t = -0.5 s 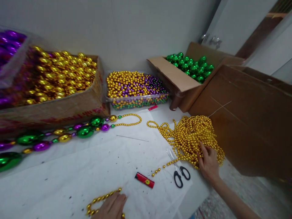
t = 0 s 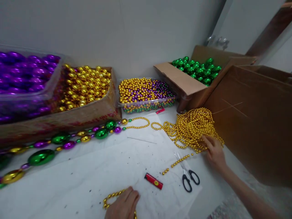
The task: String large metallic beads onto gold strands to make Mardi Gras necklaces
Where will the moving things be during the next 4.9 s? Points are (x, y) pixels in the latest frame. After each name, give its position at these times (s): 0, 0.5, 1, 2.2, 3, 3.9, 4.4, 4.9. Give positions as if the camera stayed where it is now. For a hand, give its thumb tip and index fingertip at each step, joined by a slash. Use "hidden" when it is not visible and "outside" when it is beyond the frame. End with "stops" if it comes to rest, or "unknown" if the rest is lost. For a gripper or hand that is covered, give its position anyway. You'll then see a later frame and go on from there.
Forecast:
short gold bead strand: (112, 198) (113, 204) stops
left hand: (135, 199)/(138, 195) outside/(121, 203) (110, 206)/(119, 187) (153, 185)/(152, 192) unknown
right hand: (205, 145)/(201, 135) (191, 166)/(187, 163) outside (161, 168)/(162, 173) (179, 128)/(178, 131) (169, 136)/(170, 140) (169, 150)/(170, 153) (165, 161)/(165, 164)

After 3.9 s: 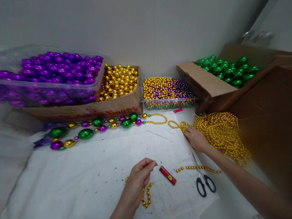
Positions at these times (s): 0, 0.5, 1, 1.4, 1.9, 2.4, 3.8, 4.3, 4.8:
left hand: (156, 162)/(155, 167) (169, 150)/(167, 154) (183, 151)/(182, 156) (195, 154)/(192, 157) (192, 152)/(192, 156) (189, 149)/(191, 160) (177, 145)/(179, 146) (177, 140)/(176, 138) (184, 147)/(182, 148)
right hand: (186, 135)/(186, 139) (188, 147)/(189, 151) (184, 156)/(184, 159) (202, 149)/(200, 146) (192, 151)/(193, 155) (191, 159)/(188, 158) (182, 148)/(178, 149) (184, 144)/(181, 148) (188, 144)/(184, 144)

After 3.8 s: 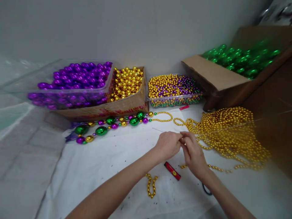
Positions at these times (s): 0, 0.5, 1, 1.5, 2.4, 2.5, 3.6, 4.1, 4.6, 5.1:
left hand: (179, 139)/(182, 141) (178, 135)/(178, 133) (185, 141)/(183, 143) (181, 147)/(181, 147) (188, 156)/(186, 156) (188, 154)/(186, 155) (188, 155)/(188, 158) (186, 158)/(184, 161) (178, 156)/(176, 161) (170, 142)/(171, 145)
right hand: (183, 143)/(179, 144) (185, 139)/(182, 143) (189, 139)/(186, 139) (185, 153)/(182, 150) (187, 152)/(187, 155) (189, 155)/(187, 156) (204, 145)/(204, 146) (197, 139)/(197, 143) (202, 147)/(203, 147) (202, 154)/(201, 143)

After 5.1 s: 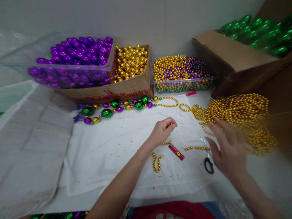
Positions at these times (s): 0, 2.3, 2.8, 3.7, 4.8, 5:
short gold bead strand: (157, 159) (151, 136) (154, 143) stops
long heaped gold bead strand: (242, 119) (236, 120) stops
black-handled scissors: (208, 159) (208, 159) (208, 159) (208, 159) (216, 181) (212, 170)
left hand: (176, 125)/(176, 128) (154, 145)/(156, 151) (152, 149)/(154, 154) (191, 140)/(193, 147) (197, 149)/(197, 153) (197, 152)/(197, 157)
right hand: (208, 137)/(209, 127) (210, 141)/(202, 132) (173, 142)/(174, 146) (200, 131)/(201, 137) (234, 198)/(208, 189) (219, 177)/(201, 171)

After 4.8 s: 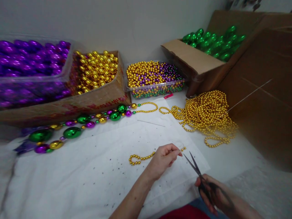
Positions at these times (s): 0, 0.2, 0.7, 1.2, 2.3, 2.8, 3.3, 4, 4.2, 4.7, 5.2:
short gold bead strand: (141, 159) (141, 159) (141, 159) (141, 159) (141, 159) (150, 156) (146, 158) (142, 147) (122, 154) (153, 139) hidden
black-handled scissors: (202, 179) (196, 169) (225, 171) (214, 159) (214, 154) stops
left hand: (180, 152)/(181, 156) (180, 155)/(182, 160) (162, 145)/(162, 149) (154, 143)/(153, 146) (148, 138)/(147, 142) (137, 143)/(137, 146) (127, 142)/(126, 144) (30, 124)/(25, 128) (72, 130)/(73, 134) (85, 141)/(86, 144) (24, 152)/(21, 154)
right hand: (218, 191)/(197, 189) (202, 175)/(188, 172) (221, 176)/(222, 170) (221, 167)/(217, 162) (246, 169)/(244, 172) (219, 138)/(220, 141) (209, 157)/(209, 150) (204, 147)/(202, 142) (163, 144)/(158, 138) (138, 151)/(139, 157) (182, 139)/(180, 142)

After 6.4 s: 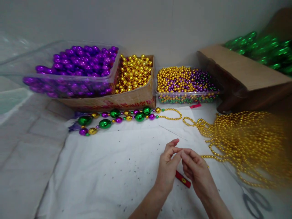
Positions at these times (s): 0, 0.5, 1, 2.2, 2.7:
long thin beading needle: (172, 132) (172, 133) (181, 141) (177, 155) (177, 155)
left hand: (182, 153)/(185, 156) (181, 138)/(182, 137) (183, 142)/(184, 142) (179, 159)/(179, 158) (180, 160)/(179, 159)

